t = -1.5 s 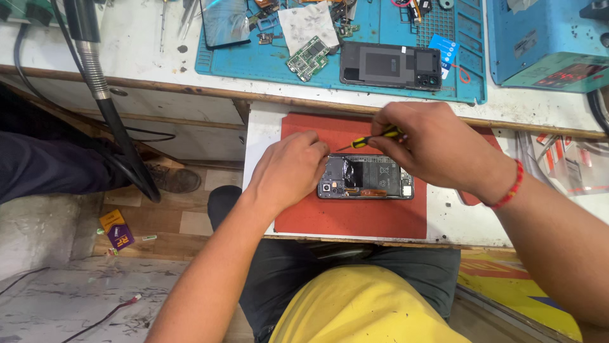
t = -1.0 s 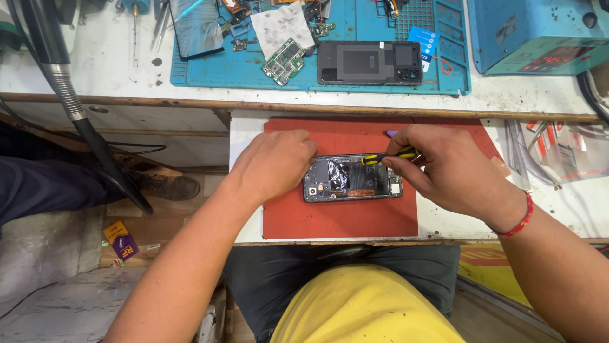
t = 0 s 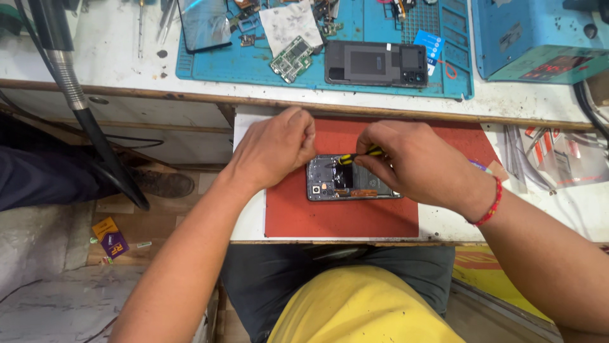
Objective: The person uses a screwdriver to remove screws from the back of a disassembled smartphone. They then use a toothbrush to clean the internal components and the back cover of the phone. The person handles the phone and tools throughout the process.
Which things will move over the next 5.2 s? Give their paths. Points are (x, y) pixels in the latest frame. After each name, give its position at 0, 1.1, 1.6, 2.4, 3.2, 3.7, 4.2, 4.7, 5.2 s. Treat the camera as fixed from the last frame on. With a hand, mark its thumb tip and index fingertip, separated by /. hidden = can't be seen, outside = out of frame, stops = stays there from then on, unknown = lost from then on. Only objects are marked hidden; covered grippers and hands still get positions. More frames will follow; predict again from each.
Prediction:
yellow and black screwdriver: (354, 157) (336, 159) (320, 154) hidden hidden (317, 147) (319, 151) (343, 142) (379, 159)
left hand: (309, 145)/(304, 134) (317, 200)/(302, 168) (317, 207)/(301, 169) (315, 206)/(299, 167) (319, 202)/(302, 165) (318, 203)/(301, 166) (317, 203)/(301, 165) (308, 174)/(305, 162) (302, 164)/(302, 167)
right hand: (361, 164)/(366, 150) (340, 166)/(345, 155) (331, 156)/(342, 141) (325, 155)/(337, 142) (320, 153)/(325, 127) (322, 148)/(325, 130) (319, 149)/(327, 131) (350, 151)/(352, 134) (389, 165)/(393, 155)

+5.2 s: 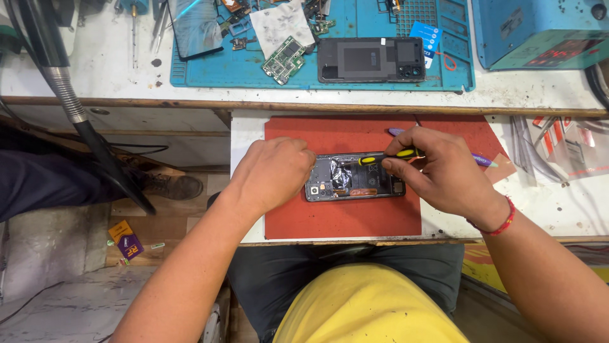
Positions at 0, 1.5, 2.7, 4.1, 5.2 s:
opened smartphone with exposed battery: (355, 177) (335, 179) (344, 178) (335, 180) (331, 189)
yellow and black screwdriver: (377, 158) (332, 175) hidden (329, 172) hidden
left hand: (300, 166)/(300, 168) (321, 207)/(309, 153) (321, 207)/(305, 152) (319, 209)/(305, 157) (318, 211)/(307, 157)
right hand: (387, 164)/(392, 154) (352, 176)/(345, 159) (339, 168)/(344, 147) (332, 178)/(336, 167) (336, 175)/(333, 162)

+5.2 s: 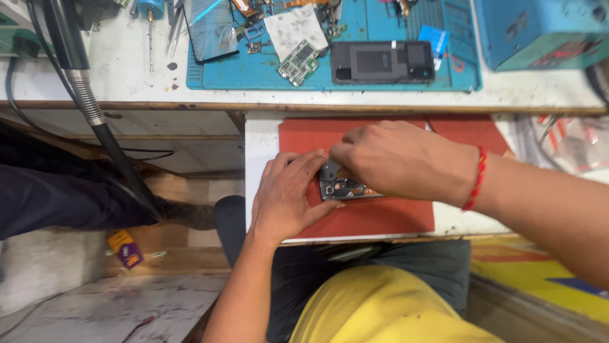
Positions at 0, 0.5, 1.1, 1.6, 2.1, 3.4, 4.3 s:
opened smartphone with exposed battery: (350, 185) (351, 179) (359, 175) (360, 176) (375, 167) (363, 157) (362, 164)
yellow and black screwdriver: hidden hidden (349, 168) (355, 170) (388, 178) hidden (364, 182)
right hand: (356, 170)/(352, 158) (344, 163)/(350, 149) (356, 170)/(348, 159) (360, 173)/(362, 164) (400, 188)/(399, 176) (376, 197)/(359, 192) (379, 184)/(372, 175)

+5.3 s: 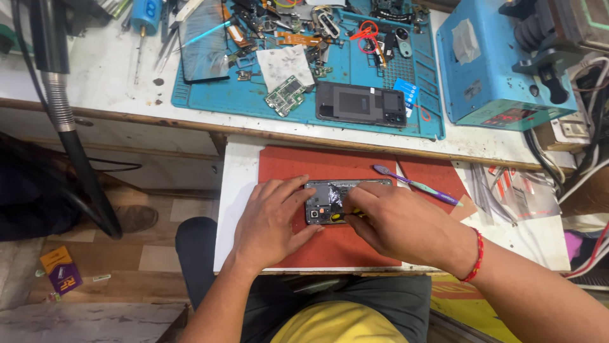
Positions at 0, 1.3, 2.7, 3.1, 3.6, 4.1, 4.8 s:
opened smartphone with exposed battery: (343, 201) (325, 195) (344, 199) (337, 195) (334, 184) (360, 185) (397, 186)
yellow and black screwdriver: (341, 215) hidden (349, 203) (343, 206) (332, 211) hidden hidden
left hand: (319, 232)/(311, 190) (315, 229)/(304, 194) (316, 229)/(307, 189) (317, 227)/(307, 195) (320, 227)/(310, 195) (319, 236)/(316, 187) (326, 222)/(314, 213)
right hand: (352, 223)/(356, 213) (347, 217)/(315, 209) (360, 211)/(358, 199) (352, 214)/(353, 202) (347, 216)/(343, 204) (338, 223)/(342, 218) (319, 263)/(299, 185)

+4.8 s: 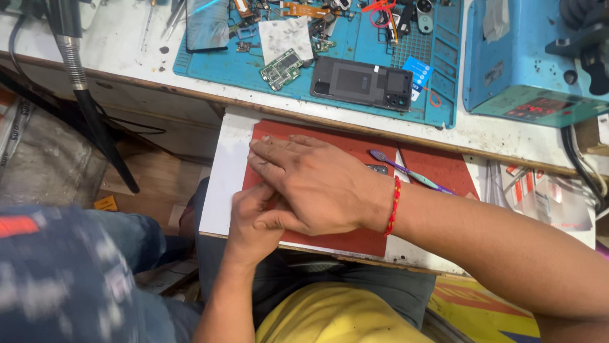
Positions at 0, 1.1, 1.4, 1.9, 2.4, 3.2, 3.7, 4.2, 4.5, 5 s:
opened smartphone with exposed battery: (378, 170) hidden hidden hidden (295, 182) (329, 191) (343, 187) (342, 189) (349, 187) (326, 190)
yellow and black screwdriver: hidden hidden hidden hidden (273, 200) (351, 225) stops
left hand: (298, 198)/(288, 188) (290, 201)/(282, 191) (290, 198)/(282, 186) (296, 192)/(291, 183) (292, 215)/(285, 165) (289, 215)/(301, 159) (282, 205)/(278, 138) (267, 181)/(274, 146) (265, 179)/(275, 149) (279, 206)/(286, 181)
right hand: (264, 230)/(262, 155) (258, 233)/(266, 154) (263, 229)/(271, 153) (280, 207)/(303, 187) (295, 202)/(297, 195) (359, 231)/(361, 197) (358, 198)/(358, 185) (356, 205)/(350, 198) (365, 202)/(358, 195) (335, 211)/(338, 200)

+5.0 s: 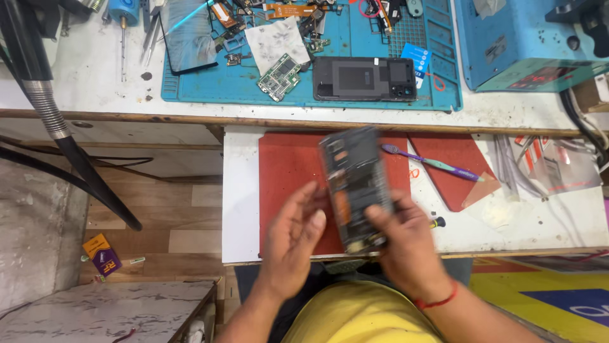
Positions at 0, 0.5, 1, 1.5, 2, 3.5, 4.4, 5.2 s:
opened smartphone with exposed battery: (359, 191) (294, 200) (287, 190) (286, 192) stops
left hand: (319, 219)/(317, 190) (286, 198)/(293, 187) (284, 191)/(285, 179) (284, 195)/(286, 180) (283, 195)/(284, 181) stops
right hand: (373, 212)/(373, 199) (374, 193)/(374, 182) (352, 177)/(354, 171) (344, 175)/(343, 173) (367, 82)/(375, 74) (341, 189)/(343, 182) (330, 190)/(337, 181) (344, 166)/(337, 155)

